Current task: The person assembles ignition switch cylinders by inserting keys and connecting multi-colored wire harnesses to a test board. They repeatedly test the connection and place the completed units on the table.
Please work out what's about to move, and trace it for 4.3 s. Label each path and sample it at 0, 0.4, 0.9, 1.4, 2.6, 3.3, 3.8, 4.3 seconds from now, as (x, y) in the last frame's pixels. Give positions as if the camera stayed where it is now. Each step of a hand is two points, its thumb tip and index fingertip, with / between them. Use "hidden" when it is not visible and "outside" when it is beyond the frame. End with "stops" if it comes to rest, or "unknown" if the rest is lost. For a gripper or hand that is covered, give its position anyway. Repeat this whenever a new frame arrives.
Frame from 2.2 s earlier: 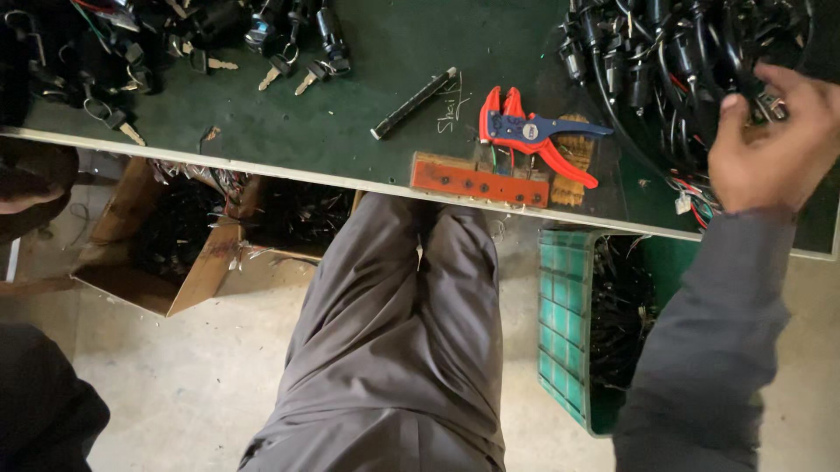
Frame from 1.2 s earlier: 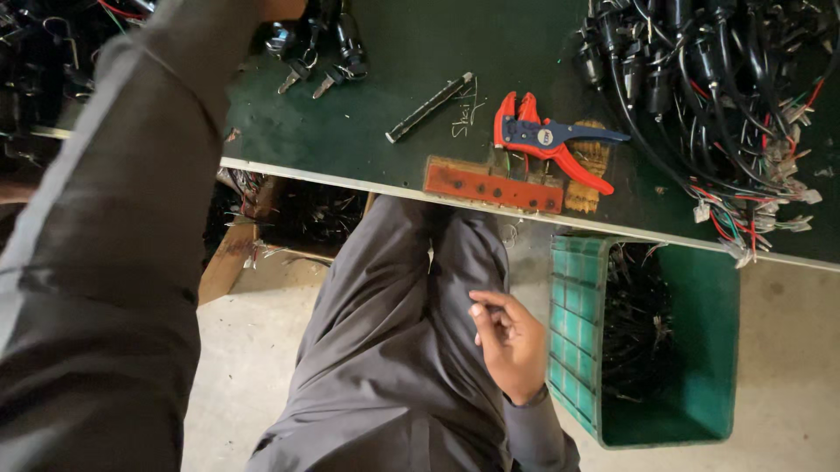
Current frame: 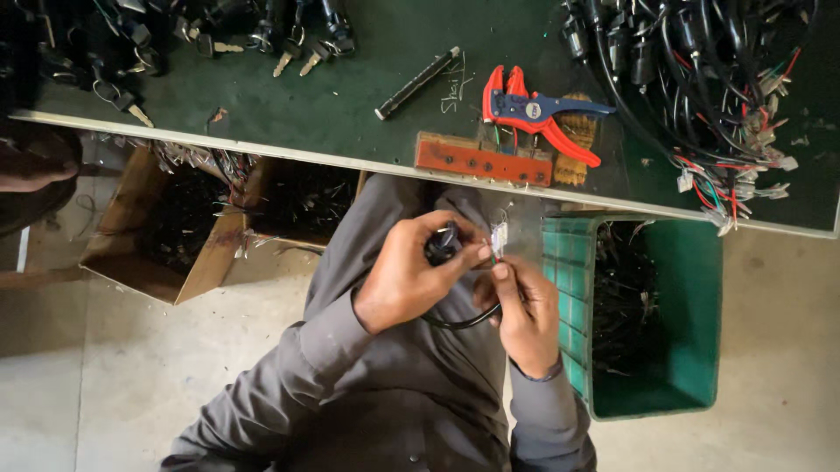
black ignition switch with wire harness: (446, 249) (438, 255) (439, 249) (437, 246) (402, 179) (414, 194) (441, 212) (434, 208)
left hand: (482, 251)/(478, 242) (472, 252)/(476, 240) (480, 246)/(476, 241) (476, 242)/(473, 239) (435, 163)/(432, 168) (455, 185)/(448, 180) (478, 204)/(474, 199) (469, 194)/(470, 197)
right hand: (501, 264)/(483, 263) (502, 264)/(491, 254) (496, 261)/(498, 259) (484, 263)/(483, 259) (512, 192)/(519, 192) (509, 213)/(511, 209) (496, 217)/(494, 215) (489, 199)/(496, 205)

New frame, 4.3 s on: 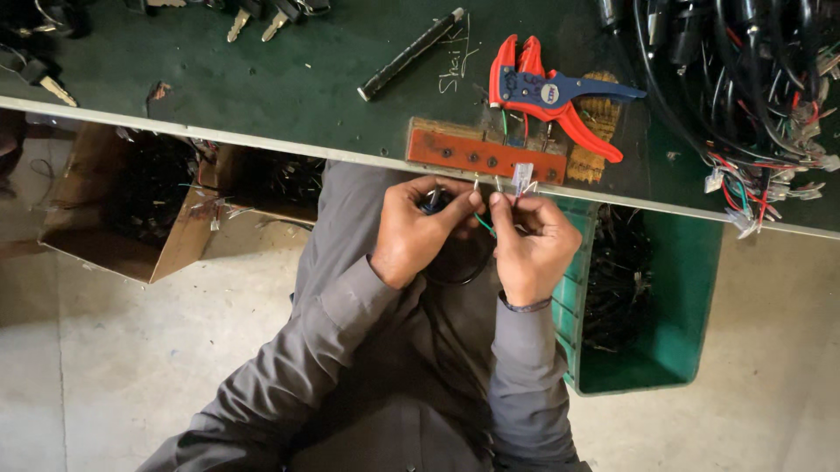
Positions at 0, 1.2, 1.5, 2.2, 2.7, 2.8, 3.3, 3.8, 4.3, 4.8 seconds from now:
black ignition switch with wire harness: (436, 206) (444, 212) (452, 209) (461, 205) (458, 207) (455, 209) (454, 207) (459, 206) (453, 203) (451, 200)
left hand: (477, 196)/(478, 196) (480, 192)/(485, 203) (487, 194)/(488, 209) (500, 195)/(495, 198) (489, 197)/(485, 206) (489, 196)/(484, 207) (490, 189)/(485, 199) (494, 190)/(492, 203) (490, 188)/(487, 201) (487, 185)/(485, 196)
right hand: (498, 199)/(506, 205) (534, 186)/(546, 179) (513, 201)/(522, 201) (517, 183)/(524, 190) (526, 187)/(535, 192) (532, 189)/(541, 193) (538, 195)/(550, 197) (556, 186)/(558, 191) (552, 205)/(544, 214) (531, 203)/(521, 212)

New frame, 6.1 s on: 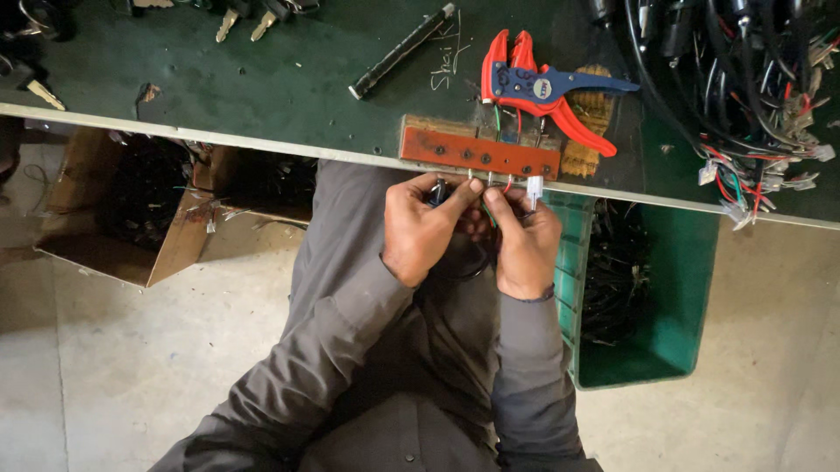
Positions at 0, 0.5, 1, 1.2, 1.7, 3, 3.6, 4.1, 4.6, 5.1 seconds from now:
black ignition switch with wire harness: (442, 198) (473, 269) (474, 286) (481, 287) (456, 278) (456, 285) (453, 285) (475, 305) (512, 343) hidden
black-headed keys on a ring: hidden hidden (515, 298) (517, 300) (579, 311) (509, 305) (506, 303) (514, 315) (580, 355) hidden
left hand: (475, 182)/(477, 188) (497, 296)/(504, 248) (484, 328)/(504, 289) (483, 321)/(502, 289) (463, 311)/(486, 275) (486, 327)/(512, 287) (483, 324)/(505, 285) (487, 339)/(506, 297) (521, 377)/(543, 318) (407, 208)/(431, 201)
right hand: (494, 188)/(487, 188) (496, 187)/(487, 188) (518, 293)/(499, 288) (509, 307)/(508, 294) (564, 318)/(563, 301) (522, 176)/(519, 172) (518, 177)/(516, 171) (512, 322)/(519, 315) (485, 323)/(474, 297) (831, 189)/(828, 185)

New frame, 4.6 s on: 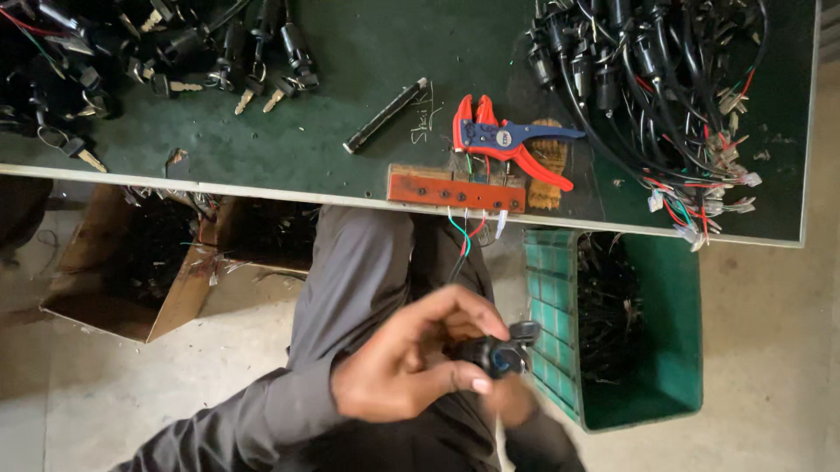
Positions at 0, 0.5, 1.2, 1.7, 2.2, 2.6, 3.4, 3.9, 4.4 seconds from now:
black ignition switch with wire harness: hidden hidden hidden (410, 296) (422, 309) (415, 290) (412, 245) (415, 233) (418, 228)
black-headed keys on a ring: hidden hidden hidden (407, 283) (430, 298) (422, 271) (417, 229) (421, 221) (420, 215)
left hand: (479, 361)/(491, 308) (384, 236)/(402, 230) (317, 114)/(322, 98) (437, 315)/(434, 277) (458, 317)/(454, 304) (451, 291)/(446, 284) (450, 242)/(444, 238) (447, 226)/(447, 226) (450, 218)/(448, 223)
right hand: (466, 347)/(456, 325) (724, 206)/(722, 204) (522, 280)/(524, 259) (477, 309)/(457, 305) (475, 323)/(481, 306) (467, 311)/(467, 304) (472, 236)/(476, 240) (464, 224)/(469, 224) (478, 228)/(489, 220)

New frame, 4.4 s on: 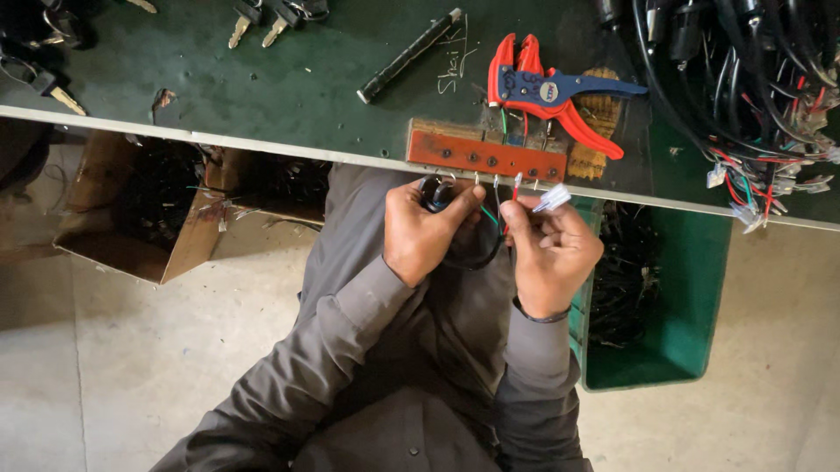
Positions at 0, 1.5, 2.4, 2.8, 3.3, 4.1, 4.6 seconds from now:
right hand: (509, 205)/(522, 197) (515, 204)/(520, 208) (524, 195)/(520, 209) (529, 193)/(514, 208) (531, 192)/(514, 205) (508, 204)/(511, 202) (507, 199)/(508, 201)

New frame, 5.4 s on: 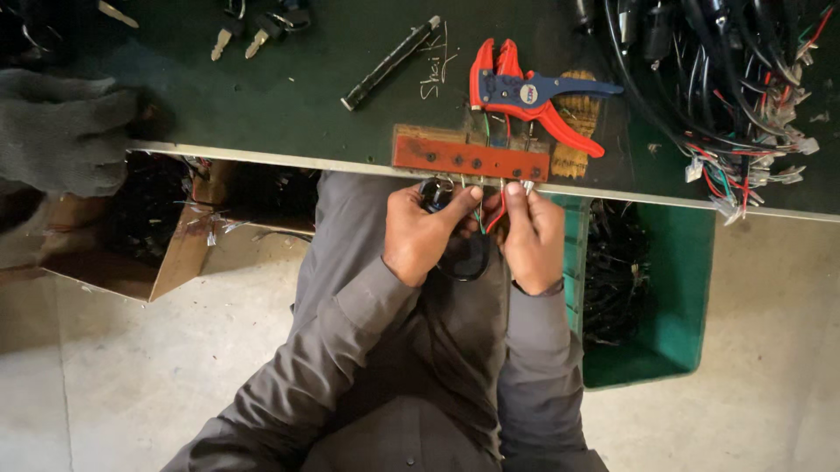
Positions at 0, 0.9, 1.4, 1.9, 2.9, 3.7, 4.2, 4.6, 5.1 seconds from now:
black ignition switch with wire harness: (436, 199) (434, 201) (434, 200) (449, 264) (458, 285) (457, 278) (461, 285) (456, 290) (457, 298)
black-headed keys on a ring: (442, 187) (442, 188) (442, 190) (458, 230) (492, 317) (545, 298) (507, 286) (501, 301) (500, 311)
left hand: (476, 192)/(471, 204) (474, 189)/(473, 200) (471, 186)/(471, 196) (468, 270)/(472, 235) (455, 321)/(466, 307) (464, 300)/(492, 265) (470, 310)/(495, 271) (472, 325)/(500, 286) (471, 333)/(501, 293)
right hand: (514, 191)/(494, 209) (483, 207)/(483, 206) (480, 207)/(474, 202) (472, 199)/(470, 197) (483, 332)/(495, 315) (537, 290)/(550, 281) (535, 261)/(531, 241) (509, 195)/(507, 193) (513, 191)/(512, 191)

